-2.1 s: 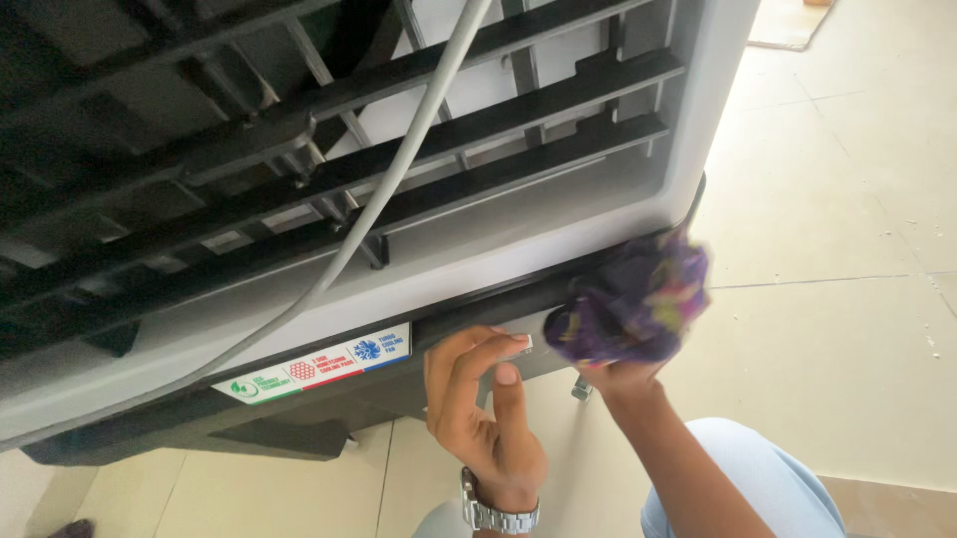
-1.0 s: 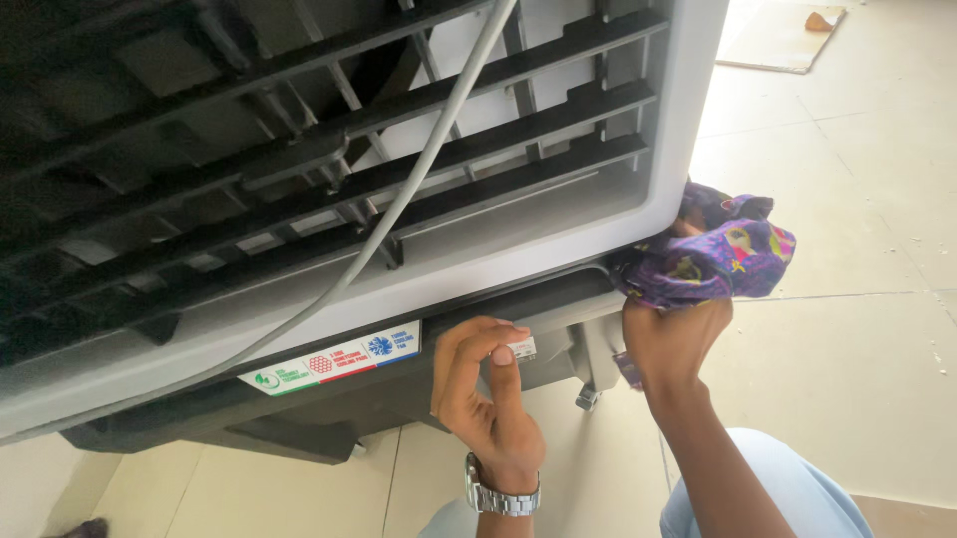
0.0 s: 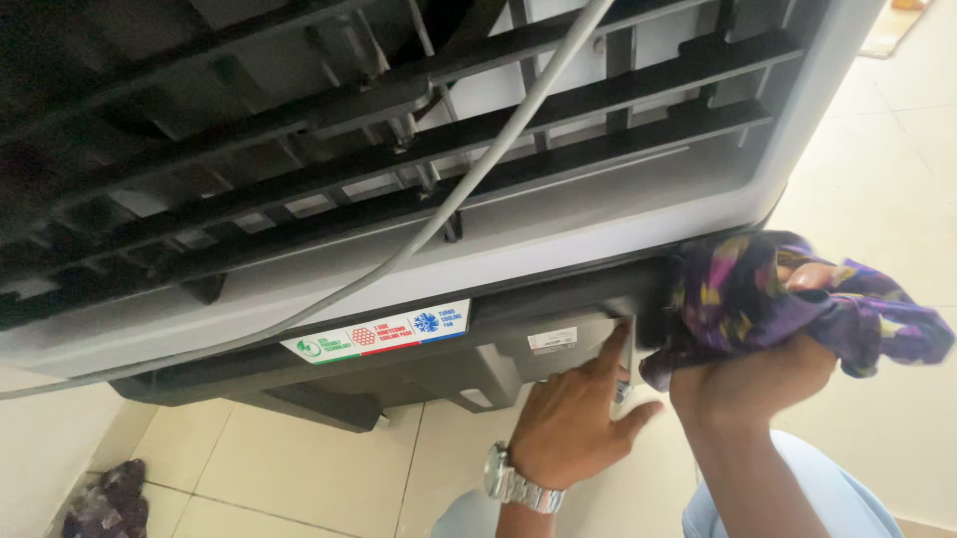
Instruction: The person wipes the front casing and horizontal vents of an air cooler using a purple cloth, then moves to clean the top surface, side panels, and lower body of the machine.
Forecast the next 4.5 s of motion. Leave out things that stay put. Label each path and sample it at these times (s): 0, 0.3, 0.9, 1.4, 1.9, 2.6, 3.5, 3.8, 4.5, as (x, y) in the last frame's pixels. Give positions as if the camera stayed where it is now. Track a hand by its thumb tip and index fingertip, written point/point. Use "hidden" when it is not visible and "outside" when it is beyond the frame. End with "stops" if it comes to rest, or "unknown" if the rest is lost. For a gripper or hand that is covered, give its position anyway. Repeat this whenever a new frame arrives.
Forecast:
purple floral cloth: (770, 299) (660, 318) (597, 321) (594, 337) (769, 248) (641, 313) (609, 291) (585, 291) (586, 283)
left hand: (634, 374)/(633, 366) (617, 365)/(603, 359) (579, 337)/(564, 331) (562, 363)/(557, 349) (548, 336)/(554, 326) (524, 331)/(529, 326) (424, 343)/(428, 334) (411, 348)/(416, 336) (412, 348)/(417, 336)
right hand: (822, 309)/(783, 307) (706, 271)/(673, 275) (592, 384)/(580, 314) (601, 395)/(576, 310) (783, 244)/(785, 209) (679, 343)/(681, 290) (653, 300)/(645, 274) (608, 297)/(608, 277) (605, 282)/(620, 269)

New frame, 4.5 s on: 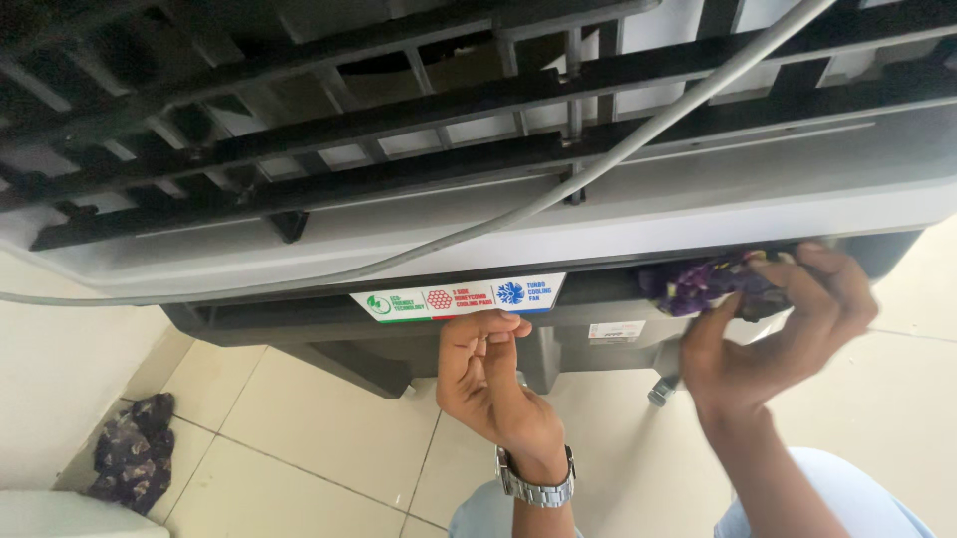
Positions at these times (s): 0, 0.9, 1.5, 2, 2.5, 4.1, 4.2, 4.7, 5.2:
purple floral cloth: (710, 284) (607, 300) (643, 302) (635, 292) (615, 297) (174, 452) (215, 435) (122, 453) (234, 438)
left hand: (499, 332)/(507, 320) (581, 316)/(589, 294) (626, 322)/(596, 279) (618, 322)/(584, 279) (621, 320)/(606, 282) (219, 441)/(167, 431) (209, 438)/(160, 435) (129, 433)/(106, 454) (245, 441)/(214, 434)
right hand: (735, 285)/(762, 273) (598, 318)/(611, 314) (642, 304)/(642, 286) (654, 309)/(638, 283) (655, 303)/(636, 285) (587, 365)/(575, 374) (555, 399)/(556, 377) (323, 486)/(355, 476) (375, 514)/(332, 477)

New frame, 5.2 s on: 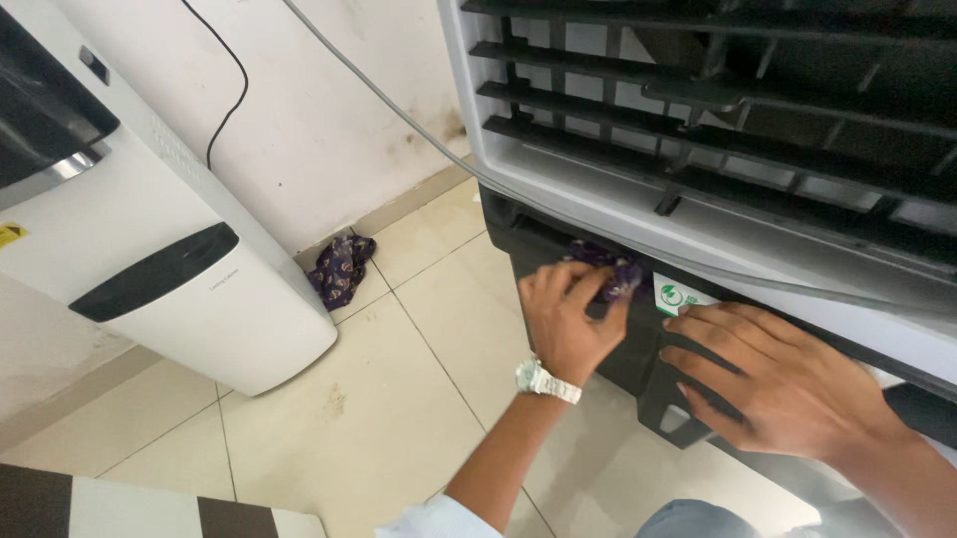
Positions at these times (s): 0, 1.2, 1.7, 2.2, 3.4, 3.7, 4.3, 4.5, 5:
purple floral cloth: (606, 273) (523, 241) (589, 191) (582, 227) (481, 195) (482, 210) (491, 214) (530, 264) (705, 355)
left hand: (610, 281)/(596, 262) (541, 255)/(522, 239) (601, 231)/(587, 188) (589, 249)/(571, 219) (504, 207)/(509, 217) (491, 210)/(508, 225) (498, 217)/(510, 227) (555, 268)/(550, 259) (813, 402)/(786, 369)
right hand: (689, 392)/(675, 346) (698, 373)/(682, 335) (718, 347)/(723, 324) (717, 342)/(721, 326) (705, 350)/(710, 313) (700, 354)/(707, 323) (706, 351)/(716, 320) (702, 353)/(712, 325) (782, 377)/(781, 364)

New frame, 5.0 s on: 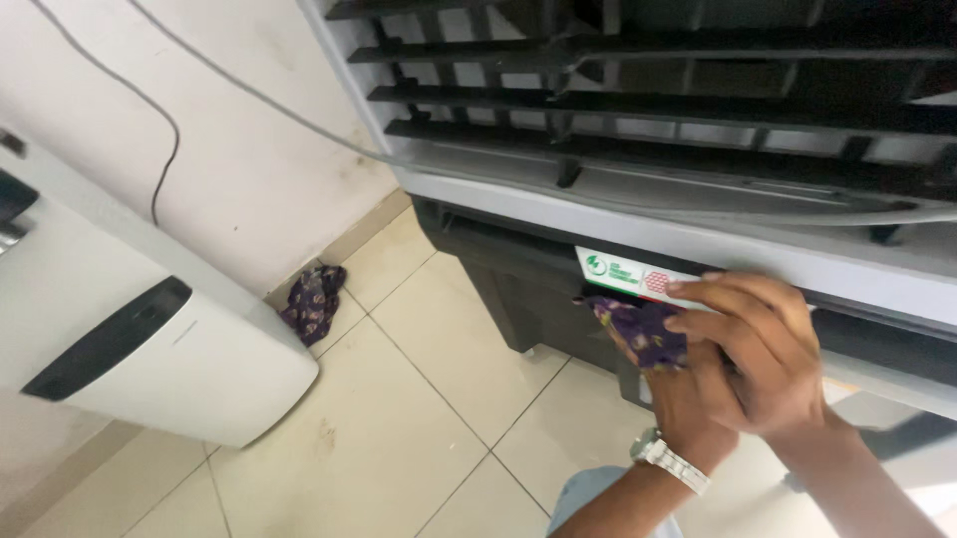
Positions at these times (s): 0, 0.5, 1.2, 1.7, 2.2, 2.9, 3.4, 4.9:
purple floral cloth: (643, 329) (758, 351) outside outside outside (933, 486) (895, 469) (780, 400)
left hand: (745, 356)/(719, 329) (828, 361)/(829, 363) outside outside outside (893, 484)/(926, 474) (896, 493)/(895, 444) (749, 370)/(772, 368)
right hand: (689, 336)/(683, 322) outside outside outside outside outside outside (834, 412)/(797, 398)

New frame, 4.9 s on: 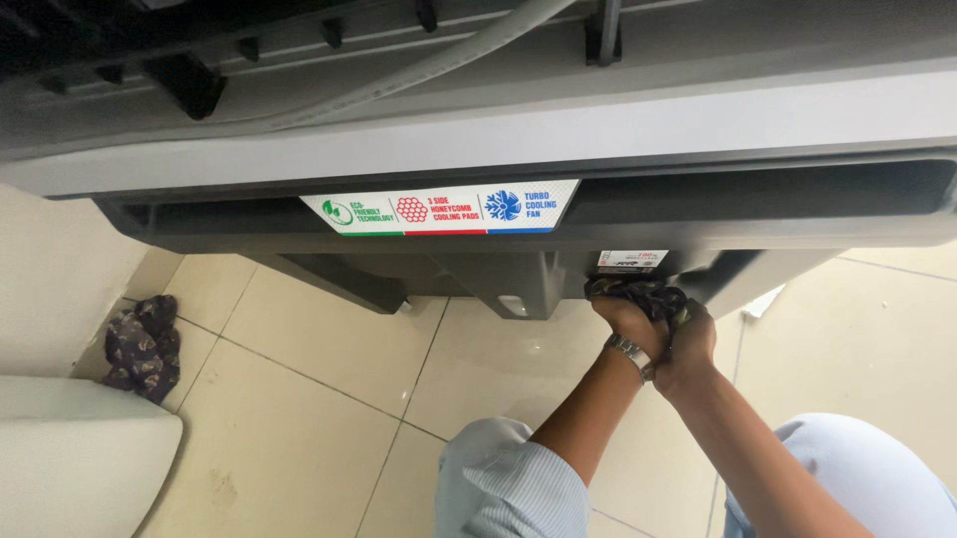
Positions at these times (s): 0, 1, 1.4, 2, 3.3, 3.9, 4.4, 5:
purple floral cloth: (646, 299) (611, 287) (587, 289) (565, 299) (700, 276) (583, 286) (721, 279) (731, 282)
left hand: (610, 279)/(631, 268) (589, 275)/(607, 263) (569, 280)/(584, 267) (551, 299)/(561, 291) (688, 269)/(663, 260) (585, 289)/(572, 263) (734, 275)/(703, 252) (747, 304)/(726, 268)
right hand: (689, 299)/(657, 294) (627, 285)/(608, 288) (592, 301)/(582, 313) (561, 304)/(551, 309) (720, 266)/(700, 262) (614, 283)/(596, 285) (730, 275)/(700, 265) (776, 293)/(778, 293)

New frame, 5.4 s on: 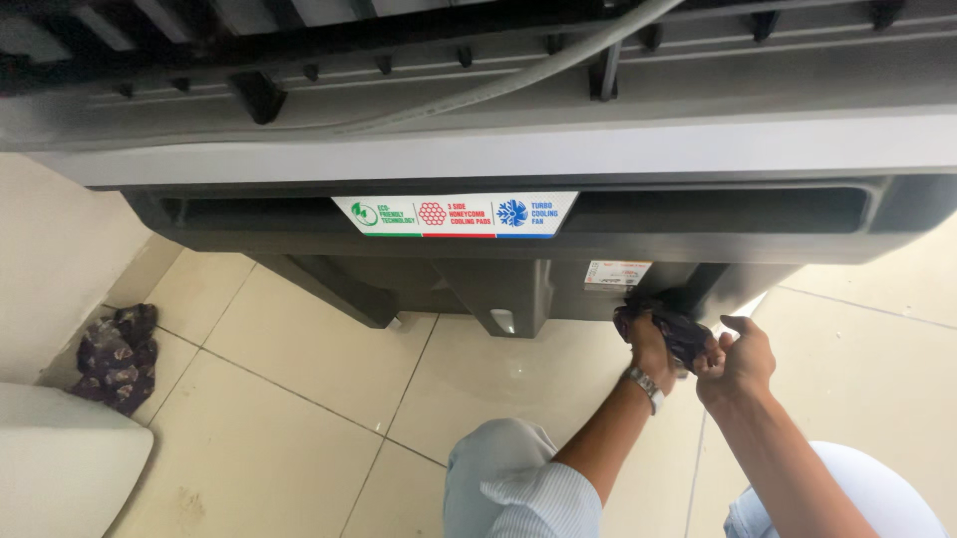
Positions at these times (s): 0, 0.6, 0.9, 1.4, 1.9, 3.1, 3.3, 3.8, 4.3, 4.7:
purple floral cloth: (670, 330) (603, 315) (679, 320) (675, 313) (705, 312) (624, 315) (632, 329) (693, 337) (705, 328) (677, 334)
left hand: (649, 306)/(668, 301) (567, 301)/(590, 273) (642, 308)/(670, 290) (647, 299)/(673, 291) (670, 299)/(697, 284) (581, 306)/(618, 284) (586, 318)/(627, 296) (644, 330)/(682, 308) (671, 317)/(693, 303) (643, 317)/(677, 311)
right hand: (729, 320)/(735, 324) (710, 321)/(705, 315) (714, 323)/(697, 322) (713, 336)/(689, 329) (754, 328)/(742, 321) (673, 340)/(658, 334) (689, 358)/(673, 355) (730, 335)/(711, 324) (734, 332)/(701, 319) (747, 329)/(739, 323)

